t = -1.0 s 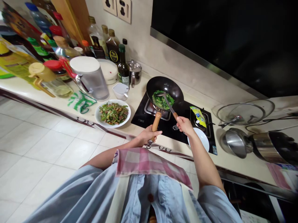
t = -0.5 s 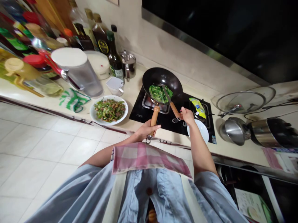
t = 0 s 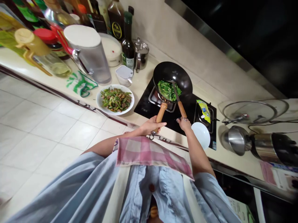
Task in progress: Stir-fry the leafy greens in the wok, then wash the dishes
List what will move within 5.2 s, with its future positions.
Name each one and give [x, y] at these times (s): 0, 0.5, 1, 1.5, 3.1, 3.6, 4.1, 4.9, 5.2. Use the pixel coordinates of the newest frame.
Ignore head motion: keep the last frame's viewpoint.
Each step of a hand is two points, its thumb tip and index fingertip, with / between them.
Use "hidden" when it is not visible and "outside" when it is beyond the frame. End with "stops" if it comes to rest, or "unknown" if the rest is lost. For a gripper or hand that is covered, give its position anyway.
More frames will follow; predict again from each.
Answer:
metal spatula with wooden handle: [179, 100] [179, 100] [179, 101] [179, 101] hidden [188, 84] [193, 86] [191, 76] [197, 93]
leafy greens: [169, 90] [169, 90] [169, 90] [169, 90] hidden [168, 84] [168, 84] [165, 85] [165, 87]
left hand: [169, 123]/[162, 120] [168, 121]/[161, 120] [162, 116]/[159, 121] [157, 114]/[157, 119] [168, 118]/[163, 114] stops
right hand: [176, 119]/[181, 119] [179, 118]/[182, 120] [173, 127]/[177, 123] [167, 135]/[170, 130] unknown

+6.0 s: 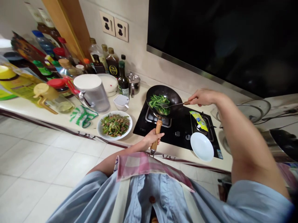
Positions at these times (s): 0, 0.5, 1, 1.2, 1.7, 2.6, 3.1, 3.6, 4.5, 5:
metal spatula with wooden handle: [179, 104] [172, 104] [179, 118] [178, 121] [177, 122] [175, 115] [176, 115] [186, 106] [176, 99] [175, 103]
right hand: [187, 105]/[186, 104] [176, 108]/[175, 111] [184, 130]/[183, 131] [188, 134]/[185, 135] [183, 128]/[180, 130] [180, 125]/[179, 127] [179, 123]/[177, 124] [198, 111]/[197, 108] [186, 96]/[183, 95] [185, 100]/[184, 98]

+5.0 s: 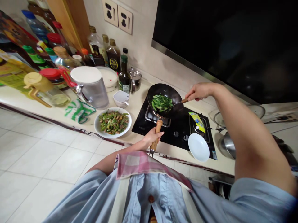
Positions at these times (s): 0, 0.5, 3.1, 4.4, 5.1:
black wok with wooden handle: [165, 101] [166, 101] [173, 102] stops
metal spatula with wooden handle: [177, 103] [176, 96] [199, 110] [181, 115] [183, 115]
shallow white plate: [199, 147] [199, 147] hidden [145, 105] [161, 98]
leafy greens: [162, 103] [163, 101] [171, 105] [167, 100] [160, 96]
right hand: [188, 102]/[187, 99] [187, 96]/[186, 95] [210, 114]/[208, 111] [188, 124]/[188, 119] [197, 129]/[193, 121]

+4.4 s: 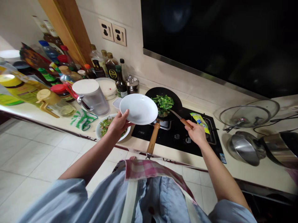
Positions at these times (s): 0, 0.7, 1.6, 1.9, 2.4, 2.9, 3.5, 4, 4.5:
metal spatula with wooden handle: [178, 116] [177, 116] [180, 107] [185, 110] [171, 112] [168, 112] [180, 105] [175, 105] [180, 103]
shallow white plate: [139, 109] [156, 101] [139, 106] [133, 106] [131, 104] [132, 105] [144, 102] [151, 101] [149, 101]
leafy greens: [163, 103] [155, 99] [139, 109] [132, 109] [132, 107] [133, 107] [144, 103] [152, 100] [150, 101]
left hand: [129, 109]/[130, 107] [148, 101]/[147, 100] [130, 109]/[130, 107] [122, 110]/[122, 106] [121, 109]/[121, 104] [122, 108]/[123, 106] [136, 102]/[136, 103] [142, 102]/[141, 101] [141, 102]/[141, 101]
right hand: [186, 125]/[186, 120] [191, 130]/[187, 122] [191, 115]/[187, 111] [192, 103]/[196, 104] [178, 117]/[177, 115] [173, 120]/[174, 116] [190, 116]/[190, 111] [195, 123]/[189, 115] [209, 127]/[198, 117]

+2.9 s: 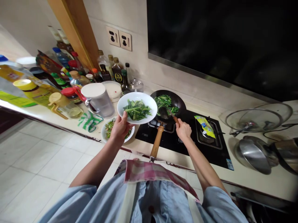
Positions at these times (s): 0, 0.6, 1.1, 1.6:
metal spatula with wooden handle: [172, 115] [184, 108] [180, 109] [185, 107]
shallow white plate: [137, 108] [148, 105] [155, 104] [153, 104]
leafy greens: [137, 110] [148, 106] [156, 103] [153, 104]
left hand: [126, 111]/[128, 109] [141, 105]/[140, 106] [146, 105]/[146, 104] [146, 105]/[145, 104]
right hand: [177, 123]/[178, 120] [195, 120]/[194, 114] [201, 128]/[194, 119] [215, 132]/[204, 122]

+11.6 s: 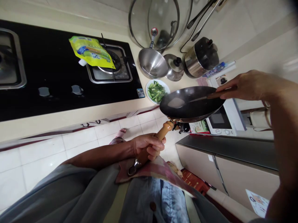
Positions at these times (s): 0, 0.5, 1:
black wok with wooden handle: [192, 104] [201, 115] [13, 85]
left hand: [164, 146]/[159, 143] [160, 164]/[153, 154] [66, 209]/[64, 182]

